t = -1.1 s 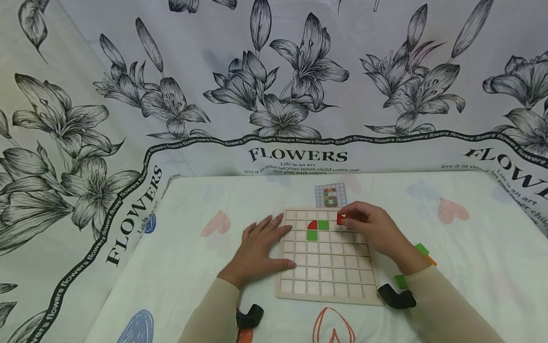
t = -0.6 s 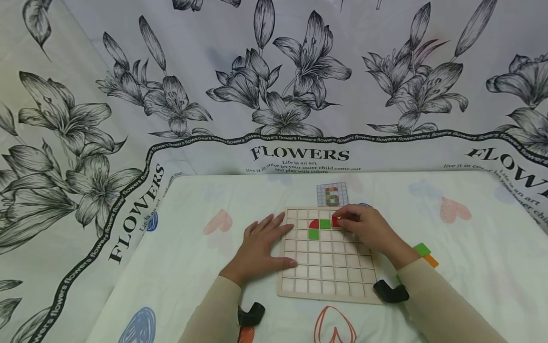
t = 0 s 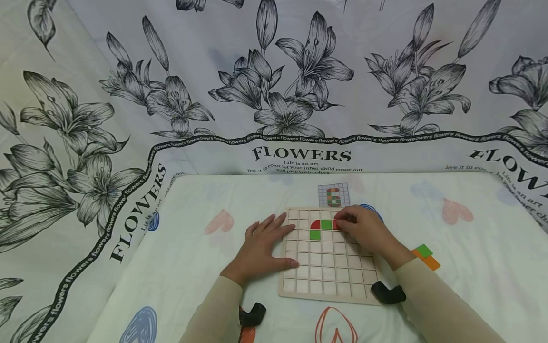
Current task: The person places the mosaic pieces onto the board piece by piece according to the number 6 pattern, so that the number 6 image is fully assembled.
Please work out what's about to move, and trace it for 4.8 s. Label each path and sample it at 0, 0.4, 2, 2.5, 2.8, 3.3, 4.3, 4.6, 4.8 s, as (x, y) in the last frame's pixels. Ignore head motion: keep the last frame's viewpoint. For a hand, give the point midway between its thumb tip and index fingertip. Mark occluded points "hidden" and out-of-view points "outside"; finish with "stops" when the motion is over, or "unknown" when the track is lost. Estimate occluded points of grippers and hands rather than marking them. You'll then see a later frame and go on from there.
green square tile: (424, 251) (424, 251) (424, 251) (424, 251) (424, 251) (425, 250) (432, 246) (432, 242) (432, 241)
right hand: (331, 222) (331, 218) (391, 214) (411, 222) (422, 231) (420, 246) stops

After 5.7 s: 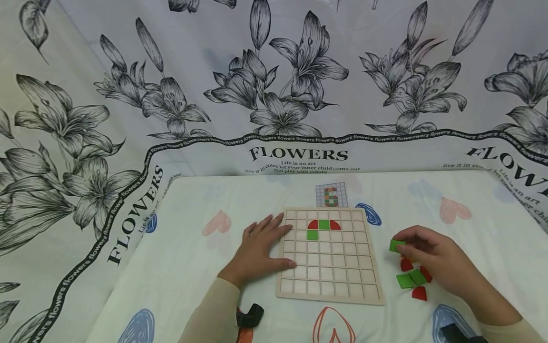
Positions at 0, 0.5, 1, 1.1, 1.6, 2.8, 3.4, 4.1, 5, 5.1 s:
green square tile: (396, 246) (363, 251) (335, 247) (330, 247) (314, 247) stops
right hand: (392, 246) (358, 250) (329, 246) (324, 246) (308, 244) (305, 242) (314, 228) (338, 225) (390, 224) (395, 225)

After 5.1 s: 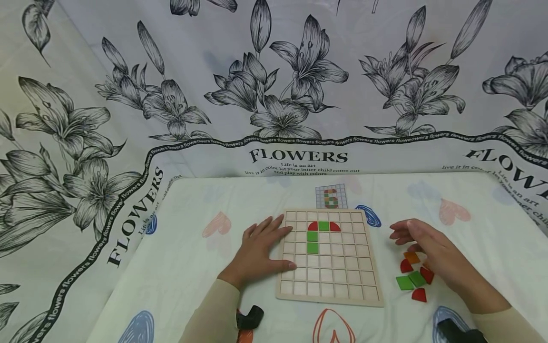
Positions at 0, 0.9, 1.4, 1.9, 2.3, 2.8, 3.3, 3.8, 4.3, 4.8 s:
orange square tile: (412, 257) (411, 256) (417, 254) (423, 248) (423, 244) (416, 244) (405, 248) (382, 243) (355, 238) (337, 233)
right hand: (395, 226) (405, 255) (408, 256) (413, 247) (412, 244) (406, 244) (399, 247) (377, 241) (349, 236) (332, 232)

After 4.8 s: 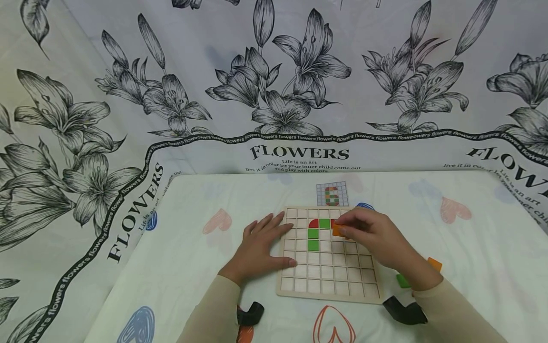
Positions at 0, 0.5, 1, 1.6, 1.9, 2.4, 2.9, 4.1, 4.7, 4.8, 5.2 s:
orange square tile: (339, 231) (331, 239) (326, 246) stops
right hand: (333, 229) (327, 236) (323, 243) (322, 238) (323, 233) (330, 225) (341, 214) (384, 223) (408, 233) (406, 236) (398, 255)

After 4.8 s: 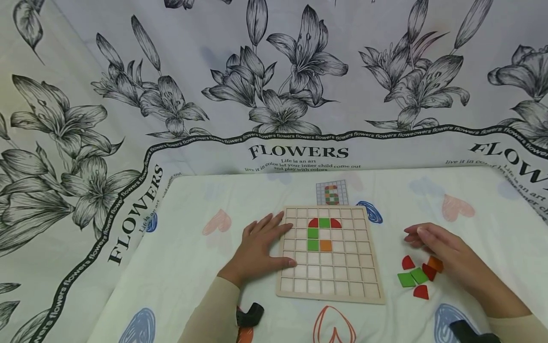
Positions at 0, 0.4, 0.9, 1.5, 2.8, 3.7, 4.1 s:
red quarter-circle tile: (408, 262) (408, 262) (408, 259) (414, 254) (410, 246) (393, 247) (375, 241)
right hand: (407, 235) (398, 254) (402, 259) (402, 256) (403, 242) (388, 247) (371, 241)

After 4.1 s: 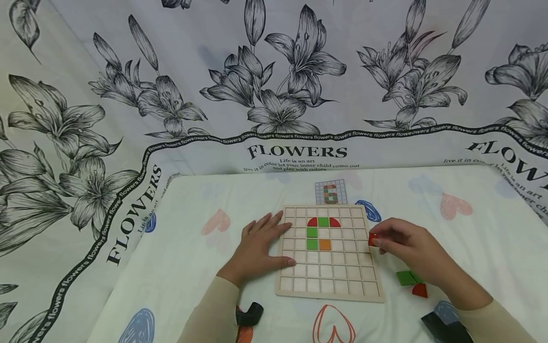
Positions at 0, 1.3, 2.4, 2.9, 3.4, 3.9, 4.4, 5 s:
red quarter-circle tile: (373, 240) (335, 242) stops
right hand: (369, 240) (330, 240) (331, 236) (339, 220) (354, 211) (376, 215) (401, 223) (407, 249)

